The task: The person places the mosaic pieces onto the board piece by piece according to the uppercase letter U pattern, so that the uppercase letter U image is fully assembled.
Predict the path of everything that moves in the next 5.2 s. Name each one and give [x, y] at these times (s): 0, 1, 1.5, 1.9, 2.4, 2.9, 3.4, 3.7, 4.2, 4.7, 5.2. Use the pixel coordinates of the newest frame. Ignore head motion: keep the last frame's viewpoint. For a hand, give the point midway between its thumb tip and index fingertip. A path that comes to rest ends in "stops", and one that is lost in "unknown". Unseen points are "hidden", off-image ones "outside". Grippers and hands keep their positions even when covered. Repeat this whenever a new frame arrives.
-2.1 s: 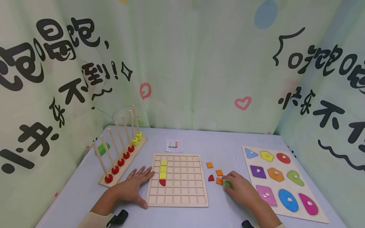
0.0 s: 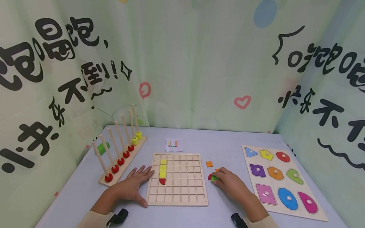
green square tile: [214, 179] [196, 179] [187, 180] [180, 180] [174, 181] [169, 182] stops
right hand: [217, 178] [199, 178] [190, 178] [184, 179] [178, 180] [173, 180] [172, 180] [172, 180] [173, 180] [185, 181] [201, 180]

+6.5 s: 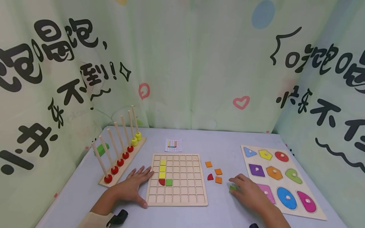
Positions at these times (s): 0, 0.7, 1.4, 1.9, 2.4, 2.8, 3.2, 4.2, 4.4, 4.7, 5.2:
green square tile: [233, 189] [233, 189] [229, 187] [223, 186] [215, 185] [206, 183] [201, 182] [186, 181] [184, 181] [181, 182] [178, 182]
right hand: [233, 185] [234, 188] [231, 187] [224, 185] [216, 184] [209, 182] [203, 181] [189, 180] [186, 180] [183, 181] [180, 180]

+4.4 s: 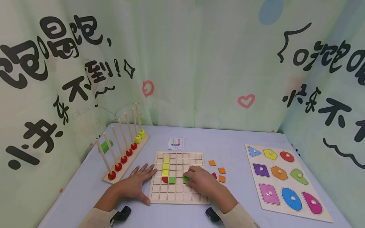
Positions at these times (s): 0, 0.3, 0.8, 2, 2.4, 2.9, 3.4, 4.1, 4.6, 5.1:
green square tile: [186, 179] [184, 180] [181, 180] stops
right hand: [189, 179] [186, 179] [183, 179] [182, 179] [187, 178] [199, 177] [211, 176] [216, 176] [215, 178] [218, 179]

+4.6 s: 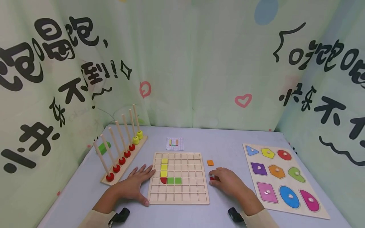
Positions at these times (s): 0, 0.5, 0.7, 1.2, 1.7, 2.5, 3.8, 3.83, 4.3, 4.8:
red quarter-circle tile: [213, 179] [212, 181] [211, 181] [213, 180] [212, 179] [201, 178] [186, 179] stops
right hand: [213, 178] [217, 178] [216, 180] [214, 181] [213, 179] [203, 179] [188, 180] stops

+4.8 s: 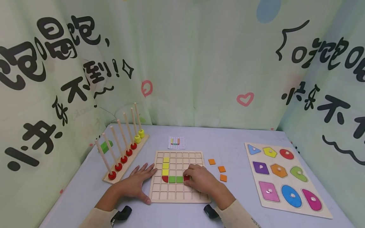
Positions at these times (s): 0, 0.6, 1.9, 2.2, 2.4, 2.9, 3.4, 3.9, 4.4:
orange square tile: [224, 178] [224, 178] [224, 178] [224, 178] [224, 178] [224, 178] [221, 177] [215, 175] [208, 174]
right hand: [188, 179] [189, 178] [216, 178] [221, 179] [224, 179] [226, 178] [224, 176] [217, 174] [211, 173]

